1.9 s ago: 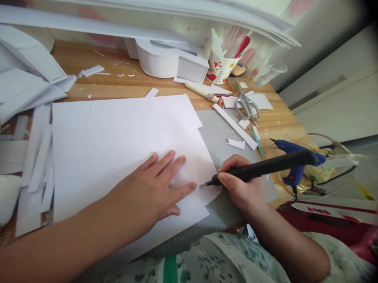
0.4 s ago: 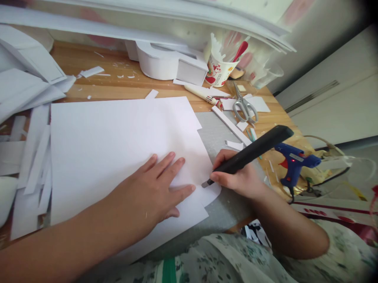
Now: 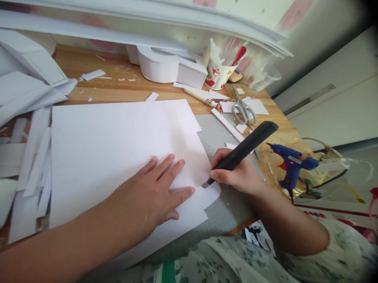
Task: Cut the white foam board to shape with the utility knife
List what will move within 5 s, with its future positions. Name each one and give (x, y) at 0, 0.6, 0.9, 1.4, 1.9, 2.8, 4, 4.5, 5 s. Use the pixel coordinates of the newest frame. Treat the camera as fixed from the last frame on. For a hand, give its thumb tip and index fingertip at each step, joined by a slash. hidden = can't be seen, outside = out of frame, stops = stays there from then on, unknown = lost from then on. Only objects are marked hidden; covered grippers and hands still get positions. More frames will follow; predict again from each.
black utility knife: (241, 153) (232, 146) (230, 143) (214, 139) (202, 137) (201, 133) (193, 131) (189, 127) (188, 123)
right hand: (208, 174)/(216, 172) (207, 172)/(212, 168) (205, 171)/(211, 165) (201, 169)/(205, 163) (197, 171)/(200, 163) (194, 163)/(199, 155) (192, 165)/(196, 154) (190, 161)/(193, 150) (188, 155)/(192, 145)

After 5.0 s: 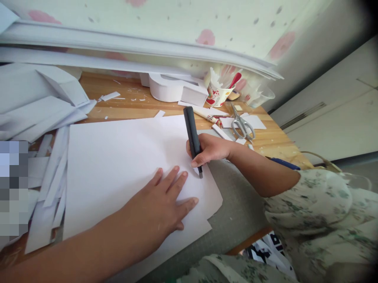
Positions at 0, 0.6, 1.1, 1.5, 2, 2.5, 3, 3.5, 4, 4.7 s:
black utility knife: (193, 139) (191, 133) (187, 127) (184, 124) (184, 122) (233, 97) (208, 213) (170, 190) stops
blue hot glue gun: (285, 164) (285, 164) (285, 164) (285, 164) (285, 164) (285, 164) (285, 164) (288, 172) (285, 171) hidden
left hand: (185, 223)/(195, 201) (186, 225)/(196, 202) (184, 224)/(196, 200) (185, 224)/(195, 200) (187, 227)/(196, 200) (182, 223)/(194, 200) (201, 226)/(201, 195) (189, 195)/(181, 175) (186, 197)/(180, 175) (186, 194)/(178, 173)
right hand: (193, 169)/(196, 159) (189, 159)/(191, 150) (186, 153)/(189, 146) (183, 149)/(186, 142) (183, 146)/(185, 138) (207, 125)/(208, 117) (202, 179)/(199, 162) (295, 195)/(305, 187) (289, 195)/(288, 189) unknown

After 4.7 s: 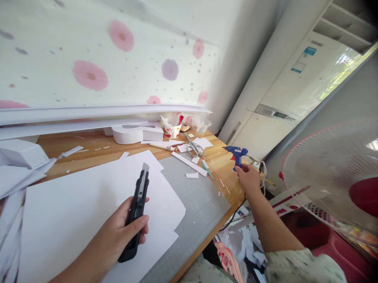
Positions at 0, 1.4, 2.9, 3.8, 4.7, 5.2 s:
black utility knife: (136, 214) (150, 226) (185, 189) (179, 161) stops
left hand: (149, 211)/(145, 200) (155, 226)/(160, 227) (155, 252)/(163, 221) (156, 244)/(160, 223) (162, 247)/(160, 223) (161, 245)/(159, 223)

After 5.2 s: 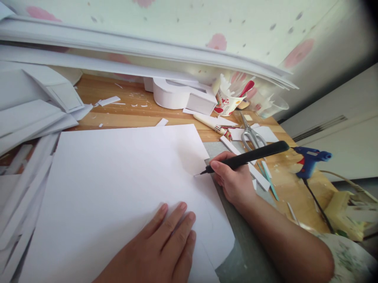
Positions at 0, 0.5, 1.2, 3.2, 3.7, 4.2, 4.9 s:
black utility knife: (244, 158) (242, 156) (242, 156) (248, 163) (262, 197) (274, 213) (293, 239)
large white foam board: (130, 199) (130, 198) (131, 199) (142, 207) (148, 215) (139, 225) (134, 216)
left hand: (193, 281)/(194, 240) (192, 270)/(194, 239) (188, 261)/(195, 238) outside/(195, 237) outside/(191, 247) outside/(195, 259) outside/(200, 263)
right hand: (210, 162)/(213, 165) (210, 162)/(213, 165) (211, 160)/(216, 164) (216, 163)/(221, 166) (239, 188)/(237, 182) unknown

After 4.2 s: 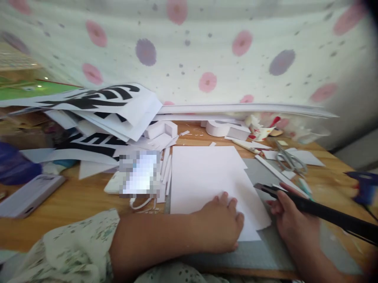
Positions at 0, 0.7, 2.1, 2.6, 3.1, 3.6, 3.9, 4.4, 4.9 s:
black utility knife: (291, 186) (305, 201) (278, 197) (277, 197) (277, 200) (280, 205) (282, 209) (285, 215) (288, 224)
large white foam board: (211, 186) (208, 183) (205, 183) stops
left hand: (241, 246)/(243, 213) (247, 246)/(246, 219) (244, 238)/(245, 221) (243, 235)/(244, 220) (244, 233)/(244, 220) (243, 237)/(244, 220) (241, 235)/(243, 220) (239, 234)/(244, 220) (238, 232)/(242, 219)

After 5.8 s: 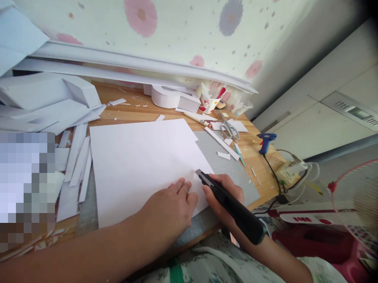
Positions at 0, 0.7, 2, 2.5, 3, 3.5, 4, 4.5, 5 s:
black utility knife: (229, 204) (230, 218) (223, 257) (219, 273) outside outside outside (261, 224) (223, 155)
left hand: (186, 217)/(188, 199) (182, 192)/(187, 193) (183, 194)/(187, 192) (183, 197)/(187, 194) (179, 200)/(181, 201) (189, 208)/(185, 195) (176, 197)/(186, 193) (183, 234)/(193, 200) (192, 219)/(190, 195)
right hand: (206, 188)/(208, 181) (205, 198)/(208, 190) (197, 225)/(203, 216) (191, 238)/(199, 232) (181, 259)/(192, 251) (179, 276)/(187, 267) (206, 266)/(210, 250) (232, 196)/(235, 182) (203, 150)/(203, 142)

